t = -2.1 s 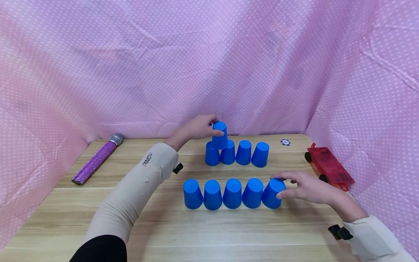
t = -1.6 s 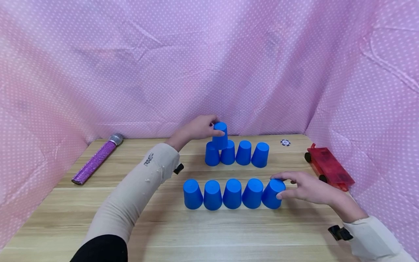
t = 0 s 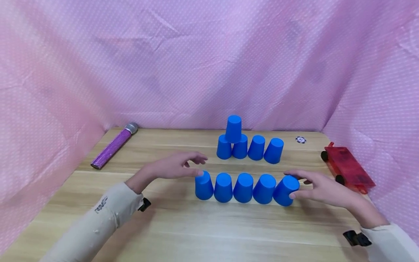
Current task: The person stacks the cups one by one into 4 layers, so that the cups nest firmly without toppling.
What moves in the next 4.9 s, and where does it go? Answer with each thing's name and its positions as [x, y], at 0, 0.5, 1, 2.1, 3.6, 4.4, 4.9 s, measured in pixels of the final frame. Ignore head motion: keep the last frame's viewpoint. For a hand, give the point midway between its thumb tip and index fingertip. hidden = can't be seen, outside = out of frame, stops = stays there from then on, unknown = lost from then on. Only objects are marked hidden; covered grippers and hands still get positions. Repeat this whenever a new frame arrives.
blue plastic cup: [286, 191] [286, 191] [286, 191] [289, 156] [272, 131] stops
left hand: [203, 167] [204, 179] [204, 180] [203, 181] stops
right hand: [287, 185] [288, 186] [288, 185] [291, 149] [273, 123] stops

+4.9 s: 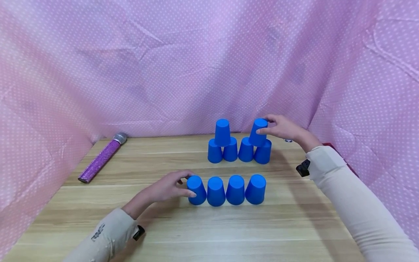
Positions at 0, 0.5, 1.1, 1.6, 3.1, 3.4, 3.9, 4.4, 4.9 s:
blue plastic cup: [196, 190] [196, 190] [196, 190] [196, 190] [197, 150] [209, 132] [233, 120] [239, 124] [244, 127]
left hand: [194, 188] [195, 188] [194, 187] [195, 187] [195, 145] [207, 127] [230, 112] unknown
right hand: [259, 125] [277, 132] [266, 174] [255, 184] stops

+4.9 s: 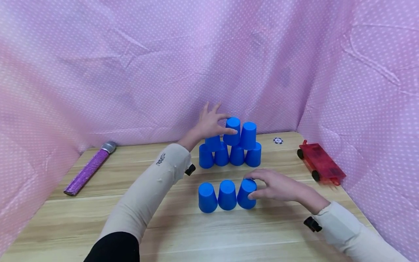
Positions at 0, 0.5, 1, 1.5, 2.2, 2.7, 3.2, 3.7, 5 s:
blue plastic cup: [247, 194] [247, 194] [247, 194] [247, 194] [247, 194] [247, 194] [247, 194] [247, 193] [248, 119]
left hand: [232, 123] [232, 126] [230, 126] [229, 127] [201, 120] [192, 178] [206, 193] stops

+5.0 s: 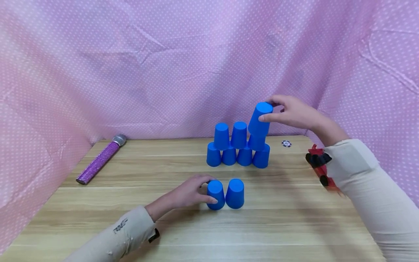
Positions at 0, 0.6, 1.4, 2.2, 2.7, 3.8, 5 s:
blue plastic cup: [261, 119] [254, 112] [251, 114] stops
right hand: [261, 112] [253, 104] [251, 105] [251, 107] [259, 102] [242, 185] [232, 190]

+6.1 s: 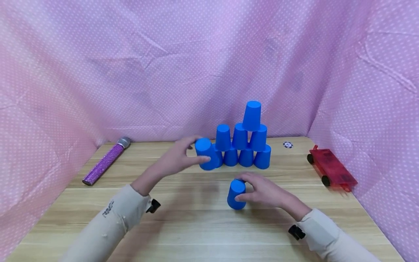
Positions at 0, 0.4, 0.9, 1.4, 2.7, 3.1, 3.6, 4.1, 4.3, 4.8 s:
blue plastic cup: [206, 154] [210, 126] [223, 109] [230, 111] [233, 116] stops
left hand: [207, 152] [208, 123] [222, 102] [230, 103] [234, 109] [234, 109] [220, 112] [208, 151] [211, 155] [215, 156]

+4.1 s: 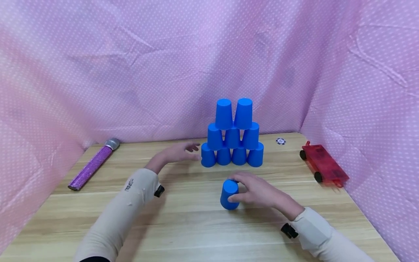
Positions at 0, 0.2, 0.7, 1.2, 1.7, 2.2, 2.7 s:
blue plastic cup: [230, 194] [230, 194] [230, 194] [230, 194] [230, 195] [238, 166] hidden
left hand: [199, 151] [203, 155] [207, 155] stops
right hand: [226, 191] [226, 191] [226, 191] [226, 191] [226, 190] [234, 162] unknown

